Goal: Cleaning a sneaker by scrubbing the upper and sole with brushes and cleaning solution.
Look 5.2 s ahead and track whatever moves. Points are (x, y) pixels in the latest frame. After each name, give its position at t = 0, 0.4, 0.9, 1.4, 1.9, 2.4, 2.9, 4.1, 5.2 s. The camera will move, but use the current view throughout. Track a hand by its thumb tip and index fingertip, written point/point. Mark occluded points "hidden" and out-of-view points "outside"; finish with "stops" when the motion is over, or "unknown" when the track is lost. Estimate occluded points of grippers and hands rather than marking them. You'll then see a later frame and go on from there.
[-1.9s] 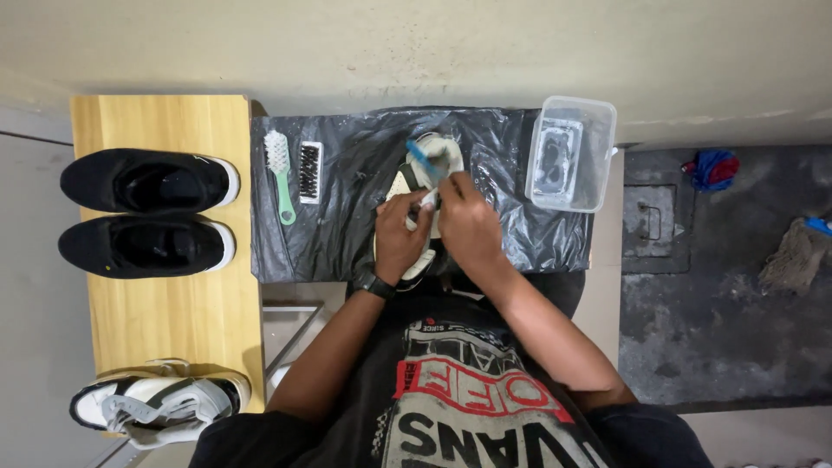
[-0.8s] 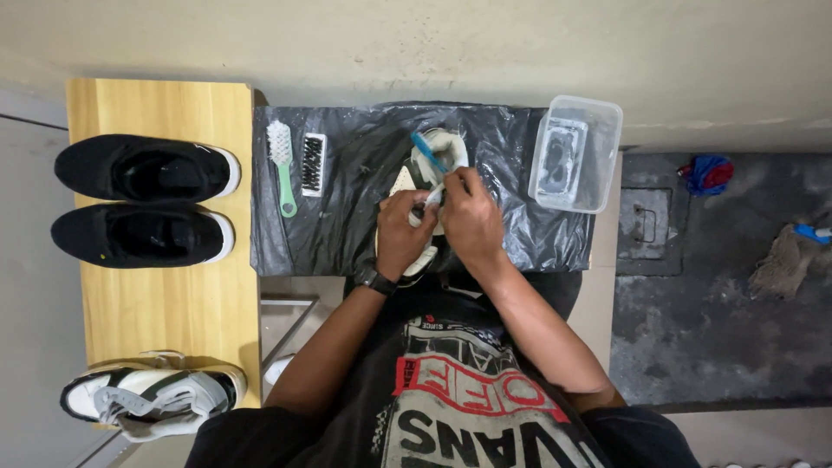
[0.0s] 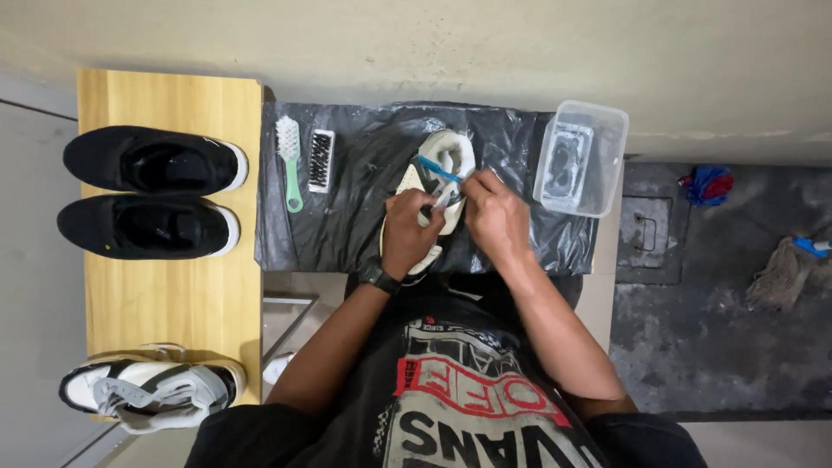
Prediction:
blue scrubbing brush: (451, 175) (447, 173) (455, 187) (448, 158) (460, 190) (449, 172) (494, 162) (499, 119) (501, 121)
left hand: (440, 206)/(435, 205) (442, 206)/(434, 204) (441, 209)/(434, 204) (440, 209)/(434, 204) (440, 208)/(435, 201) (447, 199)/(444, 196) (456, 206)/(447, 201) (446, 180)/(442, 181) (449, 181)/(446, 185)
right hand: (470, 191)/(463, 195) (463, 194)/(460, 197) (475, 201)/(463, 201) (468, 189)/(460, 181) (485, 203)/(477, 207) (468, 202)/(459, 193) (515, 184)/(510, 183) (548, 114)/(533, 123) (559, 115)/(532, 119)

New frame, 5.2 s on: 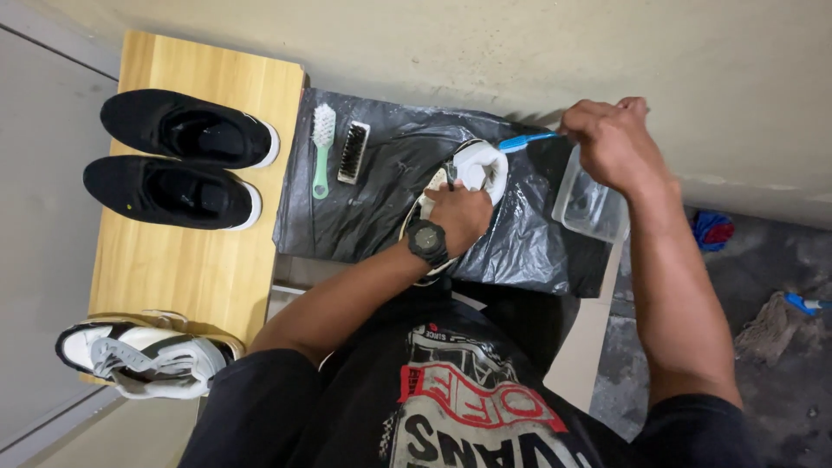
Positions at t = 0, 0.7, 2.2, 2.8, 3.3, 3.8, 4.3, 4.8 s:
blue scrubbing brush: (536, 137) (506, 147) (520, 151) (518, 152) (512, 169) (519, 209) (513, 167) (515, 193)
right hand: (594, 138)/(567, 138) (556, 150)/(531, 150) (570, 161)/(552, 166) (549, 172)/(540, 172) (527, 192)/(523, 195) (527, 229)/(522, 231) (520, 190)/(516, 193) (523, 217)/(517, 196)

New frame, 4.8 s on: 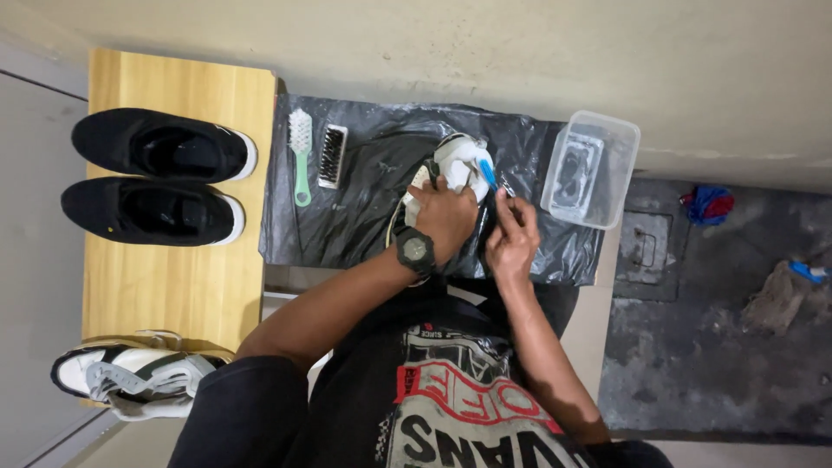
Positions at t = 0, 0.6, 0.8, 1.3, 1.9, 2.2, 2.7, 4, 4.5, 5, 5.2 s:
blue scrubbing brush: (497, 189) (492, 189) (486, 172) (487, 194) (488, 174) (495, 168) (494, 198) (498, 212) (494, 167) (484, 226) (487, 216)
left hand: (460, 193)/(459, 197) (461, 196)/(460, 199) (460, 194)/(456, 201) (462, 189)/(459, 190) (457, 192)/(458, 199) (458, 193)/(459, 201) (456, 195)/(458, 199) (456, 192)/(458, 201) (453, 193)/(456, 201) (461, 213)/(450, 197) (463, 209)/(451, 192)
right hand: (507, 213)/(499, 192) (503, 209)/(497, 192) (498, 191)/(490, 175) (499, 218)/(491, 200) (496, 199)/(492, 178) (497, 199)/(497, 175) (494, 230)/(497, 206) (501, 243)/(501, 220) (493, 197)/(497, 174) (488, 256)/(487, 235) (491, 247)/(491, 225)

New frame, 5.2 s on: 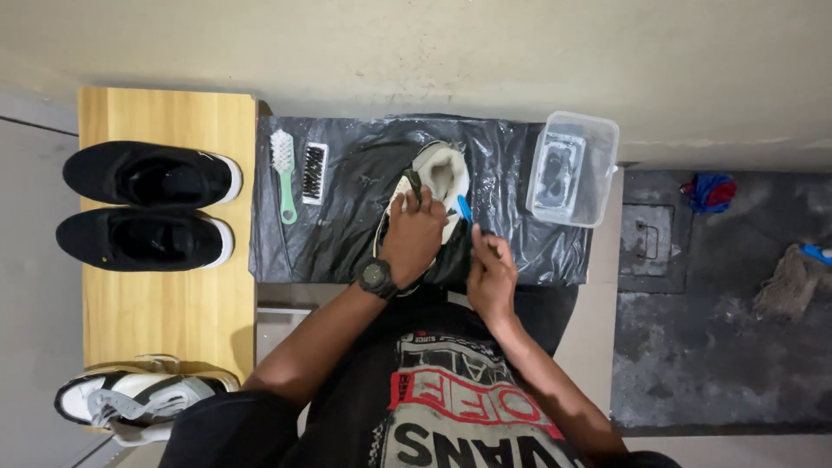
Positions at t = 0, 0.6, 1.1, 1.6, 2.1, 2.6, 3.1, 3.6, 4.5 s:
blue scrubbing brush: (472, 222) (475, 188) (466, 226) (475, 195) (477, 209) (475, 216) (475, 166) (471, 212) (472, 188)
right hand: (479, 253)/(476, 231) (476, 217)/(478, 194) (471, 256)/(467, 232) (482, 224)/(481, 202) (479, 238)/(479, 216) (478, 245)/(478, 223) (477, 196)/(478, 170) (478, 241)/(473, 218) (482, 208)/(476, 193)

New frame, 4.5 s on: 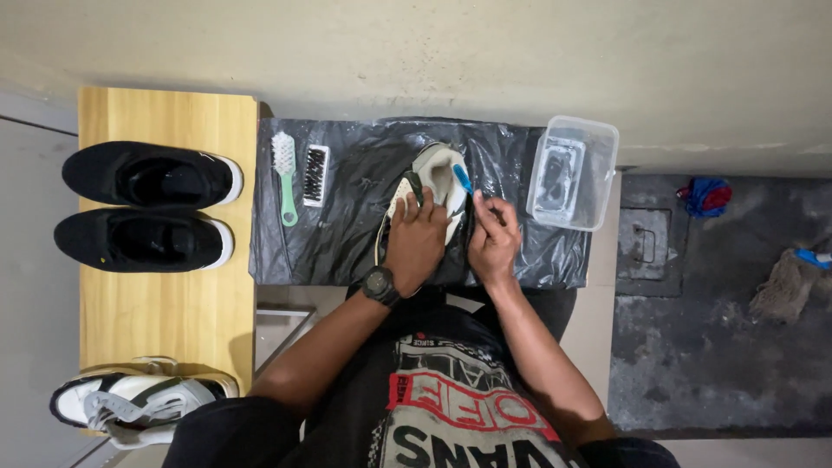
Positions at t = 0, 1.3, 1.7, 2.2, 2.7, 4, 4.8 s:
blue scrubbing brush: (472, 191) (469, 204) (472, 229) (463, 187) (472, 222) (476, 225) (485, 183)
right hand: (482, 211)/(476, 195) (494, 243)/(475, 211) (500, 262)/(477, 235) (475, 203)/(468, 191) (490, 250)/(480, 233) (503, 258)/(482, 232) (509, 196)/(496, 190)

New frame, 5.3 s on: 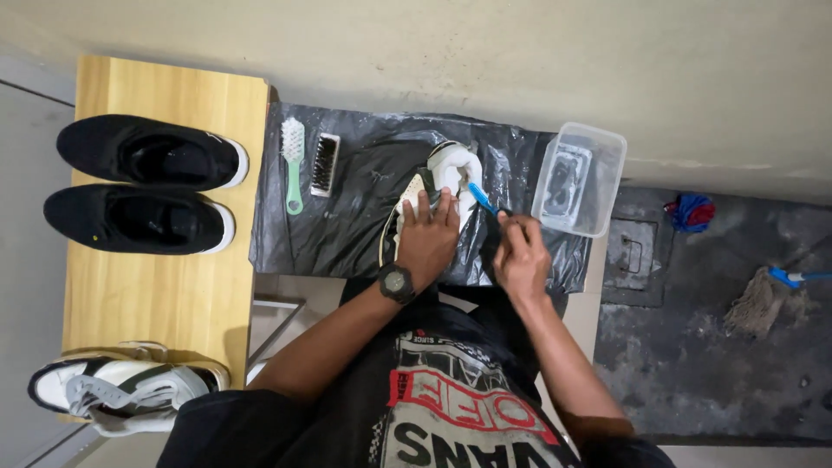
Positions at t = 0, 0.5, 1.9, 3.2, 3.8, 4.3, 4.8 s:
white and black unlaced sneaker: (432, 212) (431, 213) (452, 219) (420, 207) (422, 206) (416, 206) (413, 208)
blue scrubbing brush: (491, 208) (497, 160) (565, 174) (568, 173) (556, 214) (496, 223) (496, 225)
left hand: (449, 222)/(456, 199) (448, 223)/(455, 199) (442, 224)/(450, 211) (491, 235)/(498, 215) (484, 221)/(495, 210) (480, 228)/(481, 186) (477, 233)/(469, 177)
right hand: (507, 230)/(498, 220) (509, 187)/(501, 175) (578, 201)/(568, 183) (577, 187)/(568, 184) (562, 247)/(562, 223) (508, 258)/(502, 232) (511, 261)/(497, 235)

